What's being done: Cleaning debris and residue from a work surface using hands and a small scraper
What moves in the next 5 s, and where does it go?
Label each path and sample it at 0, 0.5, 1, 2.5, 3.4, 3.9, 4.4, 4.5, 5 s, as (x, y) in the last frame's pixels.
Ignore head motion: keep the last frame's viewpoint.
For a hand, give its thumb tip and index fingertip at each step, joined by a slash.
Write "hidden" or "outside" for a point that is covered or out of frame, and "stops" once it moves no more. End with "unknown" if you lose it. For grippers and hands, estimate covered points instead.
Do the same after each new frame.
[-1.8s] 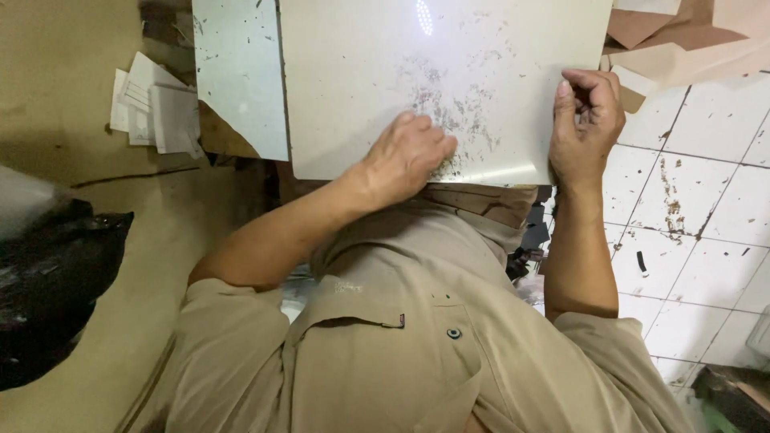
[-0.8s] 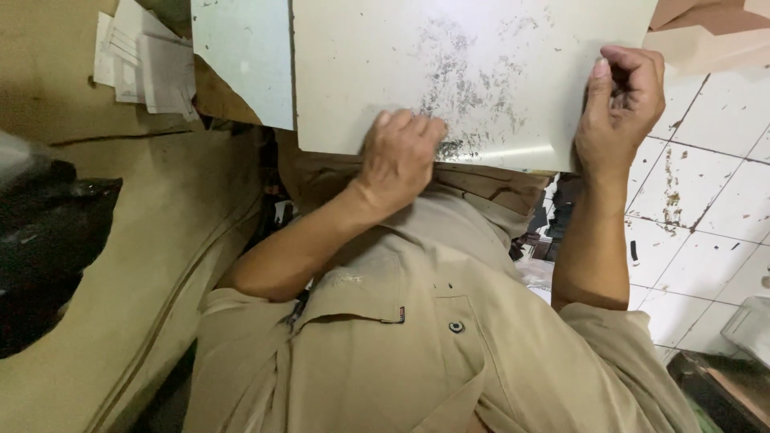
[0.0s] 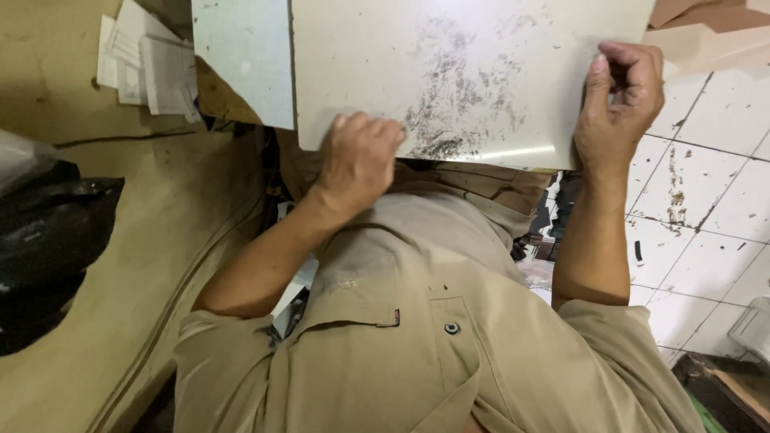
small metal scraper blade: hidden hidden hidden (415, 129) (455, 139) hidden hidden hidden (385, 102)
left hand: (398, 137)/(395, 146) (435, 135)/(441, 146) (418, 144)/(416, 159) (411, 130)/(420, 140) (434, 136)/(432, 153) (464, 151)/(460, 163) (458, 148)/(450, 160) (470, 164)/(462, 171) (384, 112)/(371, 124)
right hand: (602, 57)/(599, 52) (597, 56)/(594, 51) (598, 59)/(595, 53) (603, 57)/(600, 52) (602, 55)/(599, 50) (604, 53)/(600, 48) (598, 53)/(594, 48) (596, 55)/(594, 48) (389, 227)/(371, 186)

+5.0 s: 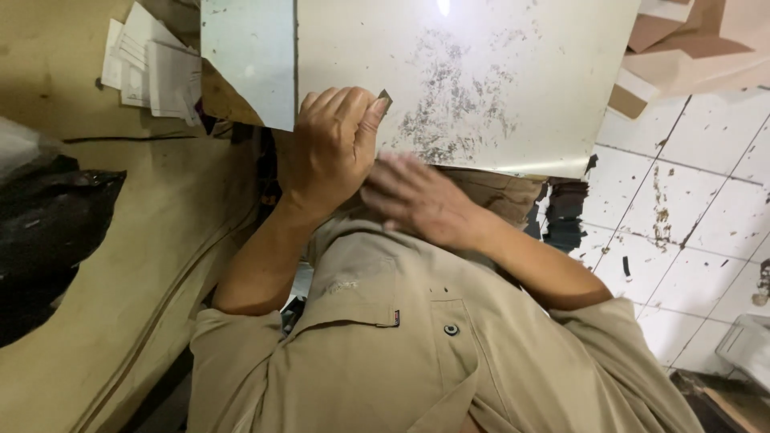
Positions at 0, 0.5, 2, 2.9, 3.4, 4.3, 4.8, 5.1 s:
small metal scraper blade: (384, 99) (385, 108) (432, 137) (424, 143) (429, 133) (447, 140) (451, 136) (458, 136)
left hand: (382, 108)/(370, 120) (384, 118)/(373, 123) (429, 147)/(420, 161) (424, 152)/(417, 164) (425, 134)/(414, 161) (443, 150)/(434, 164) (447, 145)/(436, 157) (454, 144)/(444, 158)
right hand: (385, 223)/(368, 181) (397, 225)/(384, 208) (534, 81)/(530, 77) (534, 85)/(529, 78) (505, 95)/(528, 52) (528, 93)/(527, 81) stops

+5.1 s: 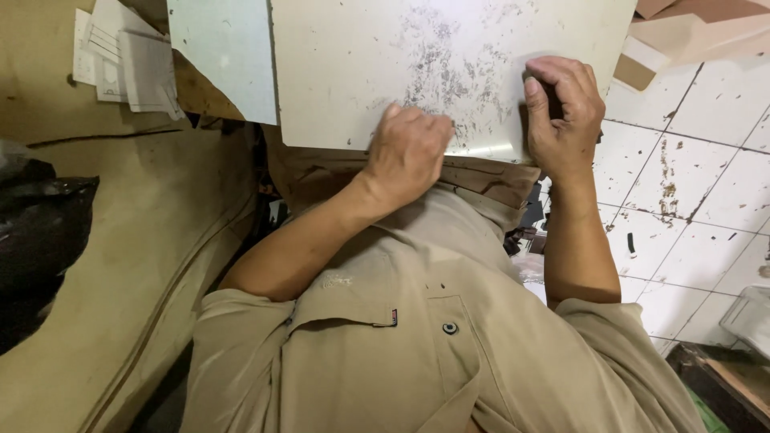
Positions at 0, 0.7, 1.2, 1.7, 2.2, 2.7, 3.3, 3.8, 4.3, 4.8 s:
small metal scraper blade: (454, 124) (436, 123) (455, 132) (479, 106) (460, 128) (426, 142) (424, 147) (493, 130) (462, 126) (462, 109)
left hand: (450, 133)/(440, 148) (437, 135)/(420, 146) (457, 137)/(458, 160) (445, 160)/(441, 94) (362, 41)/outside (374, 29)/outside (375, 28)/outside (376, 30)/outside (373, 29)/outside (374, 28)/outside
right hand: (530, 78)/(528, 67) (520, 95)/(515, 82) (467, 128)/(453, 125) (482, 114)/(482, 115) (449, 127)/(464, 135) (442, 133)/(445, 150) (457, 134)/(448, 151) (487, 127)/(493, 157) (464, 126)/(475, 135) (494, 114)/(480, 130)

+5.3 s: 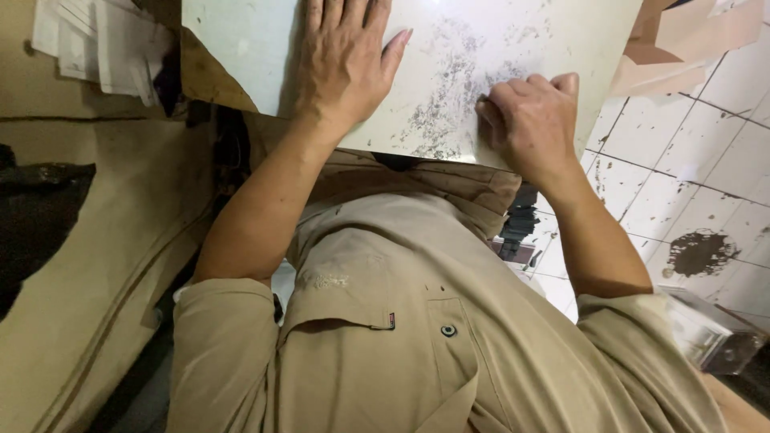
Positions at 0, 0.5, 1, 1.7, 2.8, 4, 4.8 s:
small metal scraper blade: (482, 100) (436, 137) (472, 68) (539, 20) (555, 0) hidden hidden
left hand: (412, 32)/outside (412, 31)/outside (409, 27)/outside (444, 100)/(445, 27) (495, 110)/(504, 43) (460, 111)/(418, 134) (436, 73)/(449, 69)
right hand: (487, 109)/(492, 137) (455, 142)/(454, 147) (463, 71)/(474, 105) (539, 28)/(536, 37) (562, 21)/outside (560, 402)/(519, 368) (455, 175)/(449, 163)

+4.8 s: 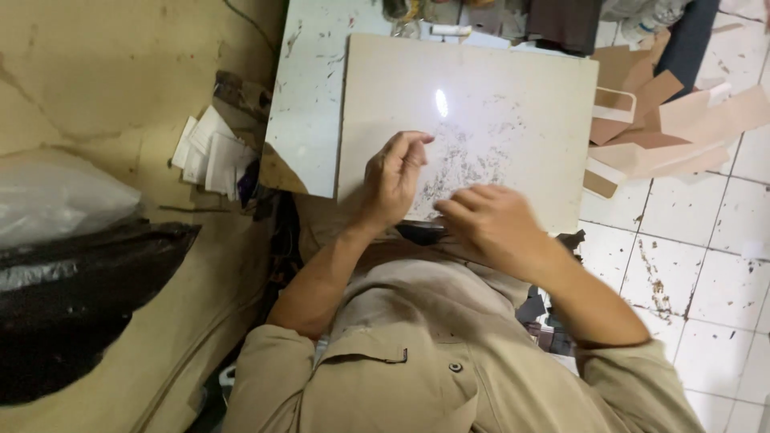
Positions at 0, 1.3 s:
left hand: (427, 152)/(438, 150) (356, 157)/(370, 152)
right hand: (447, 222)/(443, 213) (387, 162)/(393, 97)

